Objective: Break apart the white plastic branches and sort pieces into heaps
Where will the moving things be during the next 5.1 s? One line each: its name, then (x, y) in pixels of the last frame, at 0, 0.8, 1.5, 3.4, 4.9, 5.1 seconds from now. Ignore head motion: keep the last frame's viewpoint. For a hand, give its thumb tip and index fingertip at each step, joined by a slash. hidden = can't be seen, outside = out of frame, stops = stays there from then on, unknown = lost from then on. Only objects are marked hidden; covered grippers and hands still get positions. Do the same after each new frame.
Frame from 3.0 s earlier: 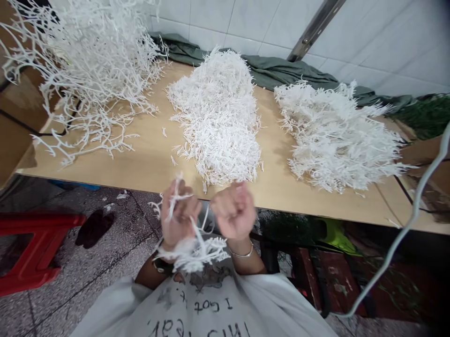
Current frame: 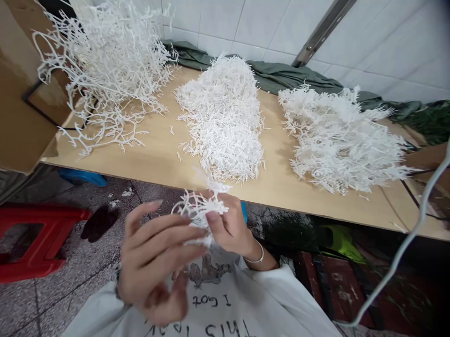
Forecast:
white plastic branch: (202, 210) (195, 221) (189, 213) (190, 246) (189, 227) (190, 235)
left hand: (185, 259)/(192, 238) (194, 197)/(200, 204) (187, 192)/(193, 200) (202, 208)/(200, 235) (206, 190)/(194, 214) (205, 193)/(196, 225)
right hand: (206, 208)/(192, 203) (212, 198)/(197, 189) (197, 198)/(202, 204) (262, 192)/(254, 219) (199, 214)/(203, 223) (207, 220)/(209, 233)

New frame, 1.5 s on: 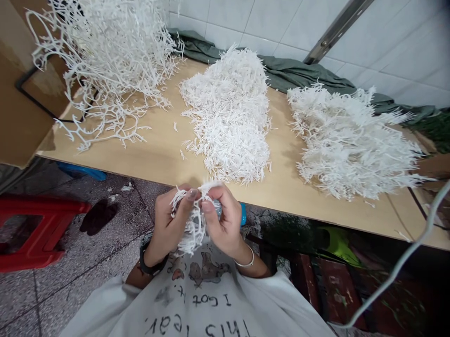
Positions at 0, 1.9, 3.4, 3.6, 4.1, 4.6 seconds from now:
white plastic branch: (193, 217) (194, 254) (192, 233) (194, 242) (193, 241) (199, 238)
left hand: (191, 194)/(197, 203) (208, 215)/(203, 240) (212, 194)/(197, 218) (211, 197)/(199, 230) (211, 209)/(200, 233) (224, 215)/(210, 240)
right hand: (202, 202)/(207, 209) (276, 201)/(263, 228) (204, 219)/(208, 229) (213, 227)/(214, 240) (282, 174)/(263, 198) (228, 224)/(209, 202)

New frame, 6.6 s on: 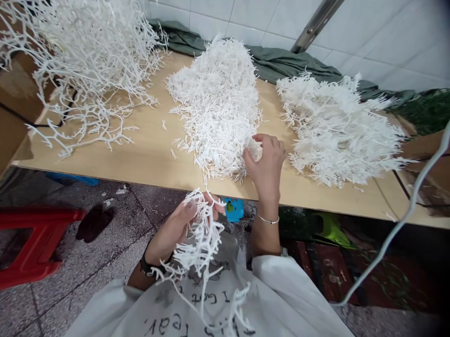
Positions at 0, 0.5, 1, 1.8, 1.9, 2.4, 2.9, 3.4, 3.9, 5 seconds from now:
white plastic branch: (200, 243) (210, 229) (225, 237) (206, 203) (208, 203) (199, 248) (207, 242) (217, 230) (188, 248) (219, 222)
left hand: (196, 199)/(219, 210) (186, 195)/(211, 190) (205, 215)/(211, 193) (199, 200)/(202, 201) (201, 203)/(206, 205) (213, 217)/(199, 232) (208, 206)/(195, 226) (209, 207)/(200, 223) (179, 210)/(169, 237) (210, 201)/(213, 210)
right hand: (249, 150)/(252, 143) (208, 221)/(207, 198) (223, 215)/(214, 201) (194, 216)/(211, 197) (195, 206)/(211, 191) (219, 198)/(231, 222) (242, 146)/(243, 136) (207, 193)/(224, 204) (293, 123)/(277, 141) (210, 185)/(223, 200)

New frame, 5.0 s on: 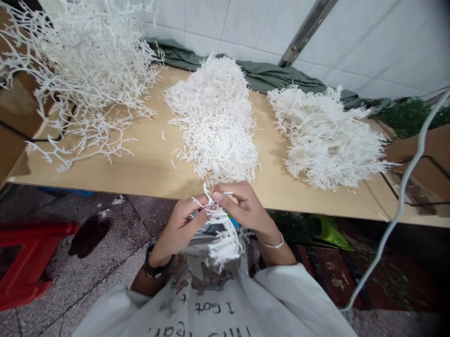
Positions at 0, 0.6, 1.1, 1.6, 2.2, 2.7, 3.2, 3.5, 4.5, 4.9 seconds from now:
white plastic branch: (222, 232) (259, 239) (212, 245) (230, 245) (230, 234) (233, 232) (235, 242) (238, 243) (225, 228) (197, 254)
left hand: (212, 210)/(215, 219) (204, 217)/(201, 233) (223, 211)/(203, 235) (222, 209)/(213, 230) (224, 200)/(230, 202) (225, 202)/(220, 203) (223, 212)/(223, 228) (240, 209)/(243, 217) (216, 193)/(218, 202) (218, 207)/(216, 227)
right hand: (211, 195)/(225, 209) (260, 181)/(247, 205) (215, 201)/(234, 218) (249, 175)/(246, 204) (241, 176)/(239, 194) (238, 151)/(238, 147) (214, 201)/(230, 211) (228, 176)/(231, 198) (235, 164)/(229, 172) (264, 184)/(257, 204)

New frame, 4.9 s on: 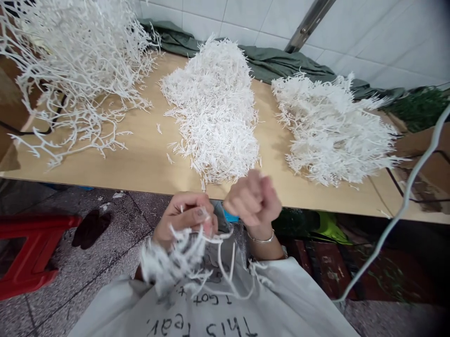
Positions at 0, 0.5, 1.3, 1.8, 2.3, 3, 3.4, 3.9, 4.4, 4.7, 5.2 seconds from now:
white plastic branch: (188, 256) (210, 222) (195, 226) (207, 232) (206, 230) (207, 226) (204, 225) (203, 225) (205, 226) (191, 225) (197, 210)
left hand: (212, 207)/(210, 227) (192, 189)/(196, 191) (195, 230)/(197, 216) (201, 218)/(205, 227) (208, 216)/(204, 234) (203, 209)/(204, 228) (200, 208)/(204, 222) (200, 207)/(205, 217) (207, 218)/(200, 242) (186, 207)/(183, 231) (194, 196)/(194, 216)
right hand: (262, 182)/(254, 203) (233, 146)/(237, 132) (219, 224)/(213, 213) (214, 241)/(218, 200) (200, 221)/(216, 216) (220, 208)/(208, 203) (203, 207)/(207, 216) (200, 223)/(210, 218) (230, 199)/(241, 217) (314, 135)/(303, 152) (226, 178)/(218, 167)

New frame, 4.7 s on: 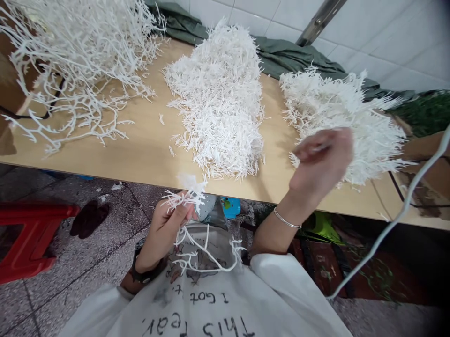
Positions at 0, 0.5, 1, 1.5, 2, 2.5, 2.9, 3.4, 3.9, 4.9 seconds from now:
white plastic branch: (193, 217) (199, 203) (201, 207) (220, 211) (205, 216) (208, 208) (205, 213) (229, 215) (222, 227) (213, 213)
left hand: (188, 199)/(183, 223) (196, 188)/(196, 209) (201, 198)/(195, 219) (221, 206)/(219, 226) (196, 201)/(206, 229) (207, 185)/(215, 206) (208, 199)/(210, 221) (227, 210)/(226, 233) (208, 214)/(213, 242) (208, 190)/(209, 216)
right hand: (328, 130)/(312, 148) (232, 171)/(224, 159) (208, 197)/(219, 205) (243, 184)/(241, 210) (319, 134)/(308, 144) (248, 156)/(236, 142) (217, 186)/(233, 196) (269, 171)/(243, 185) (370, 111)/(323, 117) (248, 123)/(234, 121)

